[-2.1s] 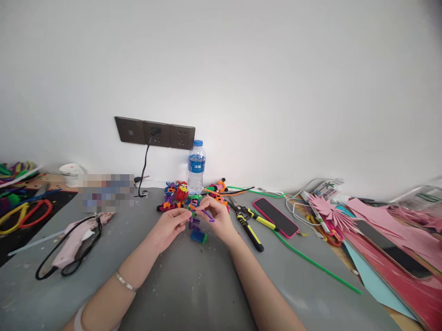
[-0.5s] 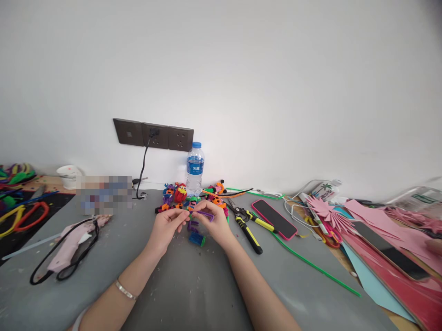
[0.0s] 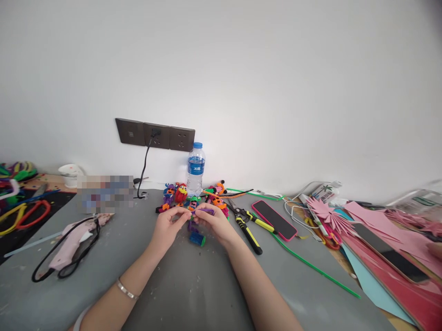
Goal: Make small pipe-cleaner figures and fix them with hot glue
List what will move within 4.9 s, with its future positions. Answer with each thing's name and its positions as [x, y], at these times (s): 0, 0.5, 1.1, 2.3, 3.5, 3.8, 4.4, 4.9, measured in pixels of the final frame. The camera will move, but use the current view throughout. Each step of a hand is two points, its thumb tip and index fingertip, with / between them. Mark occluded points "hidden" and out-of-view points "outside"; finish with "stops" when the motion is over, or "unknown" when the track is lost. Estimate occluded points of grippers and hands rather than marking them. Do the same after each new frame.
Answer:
purple pipe cleaner: [199, 212] [199, 212] [193, 212] [195, 210] [196, 215] [196, 217] [198, 223] [198, 244]
left hand: [191, 213]/[192, 216] [190, 214]/[190, 217] [192, 216]/[192, 216] [189, 209]/[190, 212] [191, 212]/[191, 218] [190, 211]/[188, 217] [199, 227]/[194, 237] [200, 256]/[196, 263]
right hand: [196, 212]/[196, 213] [196, 211]/[198, 212] [194, 212]/[197, 216] [202, 206]/[205, 212] [193, 218]/[193, 220] [191, 219]/[193, 223] [197, 229]/[200, 227] [199, 250]/[196, 244]

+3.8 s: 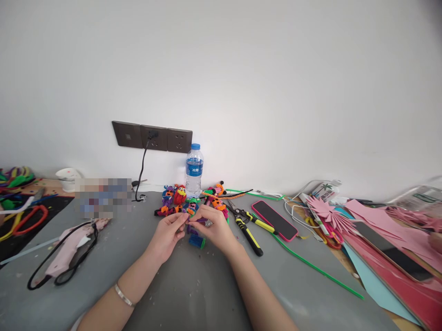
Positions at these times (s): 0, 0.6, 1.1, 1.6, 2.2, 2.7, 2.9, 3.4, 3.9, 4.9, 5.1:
purple pipe cleaner: [195, 219] [197, 225] [197, 247] [196, 230] [194, 227] [194, 227] [196, 227] [195, 218] [194, 219] [190, 213] [191, 215]
left hand: [188, 214]/[187, 220] [198, 230]/[193, 240] [199, 260]/[195, 266] [200, 237]/[201, 249] [194, 229]/[184, 241] [193, 232]/[180, 242] [194, 233]/[179, 240] [193, 221]/[195, 218] [192, 222]/[192, 221] [188, 214]/[187, 212] [188, 214]/[186, 210]
right hand: [190, 221]/[192, 225] [196, 232]/[199, 230] [198, 253]/[195, 247] [197, 235]/[197, 235] [196, 225]/[195, 226] [194, 224]/[195, 225] [193, 231]/[194, 230] [193, 219]/[199, 222] [195, 218]/[196, 220] [192, 221]/[194, 228] [193, 217]/[195, 221]

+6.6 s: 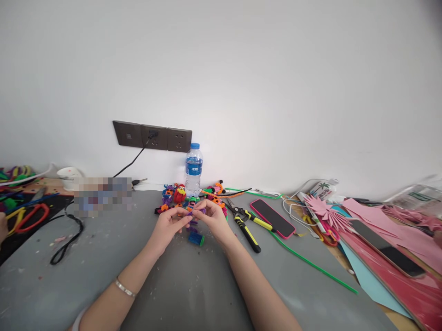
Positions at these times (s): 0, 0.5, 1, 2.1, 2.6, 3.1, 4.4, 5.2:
right hand: [193, 211]/[198, 212] [191, 214]/[195, 211] [191, 216]/[195, 212] [196, 212]/[208, 212] [193, 217]/[195, 212] [193, 214]/[194, 213] stops

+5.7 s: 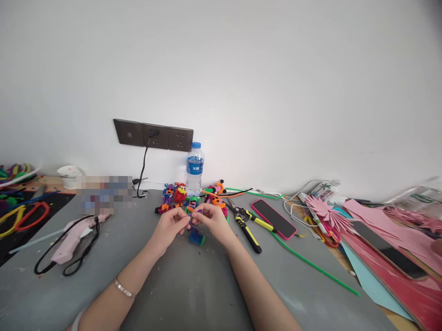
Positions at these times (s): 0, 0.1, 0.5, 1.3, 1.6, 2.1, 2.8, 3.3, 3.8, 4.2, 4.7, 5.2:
purple pipe cleaner: [191, 218] [191, 218] [193, 219] [190, 216] [191, 214] [197, 226] [197, 240] [195, 225] [195, 221] [195, 218] stops
left hand: [193, 216]/[186, 223] [193, 217]/[185, 224] [195, 218]/[188, 225] [189, 212]/[189, 215] [189, 212]/[188, 217] [200, 228]/[194, 237] [202, 245]/[195, 252] [201, 224]/[202, 234] [200, 223]/[202, 229] [195, 221]/[199, 230] [195, 217]/[195, 232] [192, 215]/[190, 230]
right hand: [192, 214]/[194, 216] [192, 214]/[194, 217] [194, 214]/[197, 219] [189, 218]/[190, 221] [191, 216]/[191, 219] [197, 224]/[201, 223] [198, 237]/[196, 234] [195, 220]/[199, 224] [195, 216]/[199, 219] [196, 213]/[198, 216] [198, 216]/[196, 216] [194, 219]/[194, 216]

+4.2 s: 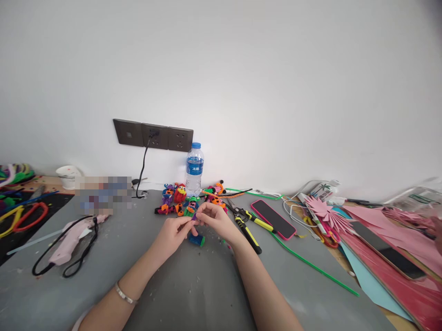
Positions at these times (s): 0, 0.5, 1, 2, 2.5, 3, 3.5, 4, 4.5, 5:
left hand: [195, 222]/[199, 230] [195, 217]/[195, 233] [192, 216]/[190, 231] [188, 218]/[187, 222] [189, 217]/[191, 215] [185, 215]/[187, 215] [186, 215]/[188, 217] [187, 215]/[188, 218] [188, 216]/[189, 218] [192, 219]/[189, 223]

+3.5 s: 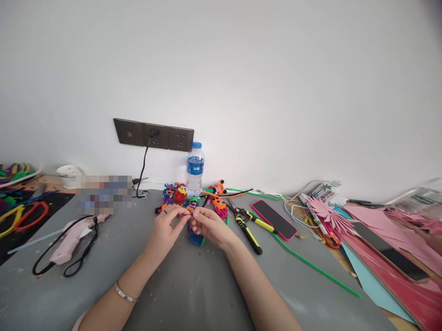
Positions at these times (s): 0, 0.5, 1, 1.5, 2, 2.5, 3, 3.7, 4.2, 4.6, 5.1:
purple pipe cleaner: [191, 216] [192, 217] [192, 217] [192, 219] [191, 218] [192, 222] [193, 218] [190, 217] [194, 222] [198, 224] [195, 225]
left hand: [187, 215]/[188, 217] [187, 215]/[189, 218] [189, 216]/[189, 218] [192, 219]/[189, 223] [189, 217]/[189, 219] [189, 220]/[187, 227] [191, 220]/[191, 221] [187, 215]/[191, 220] [193, 229]/[193, 224] stops
right hand: [193, 213]/[195, 219] [195, 211]/[197, 220] [193, 213]/[197, 221] [191, 214]/[195, 222] [192, 213]/[194, 220] [191, 217]/[197, 225] [193, 217]/[197, 224] [221, 194]/[218, 200] [229, 192]/[225, 198] [236, 193]/[229, 198] [199, 233]/[197, 223]

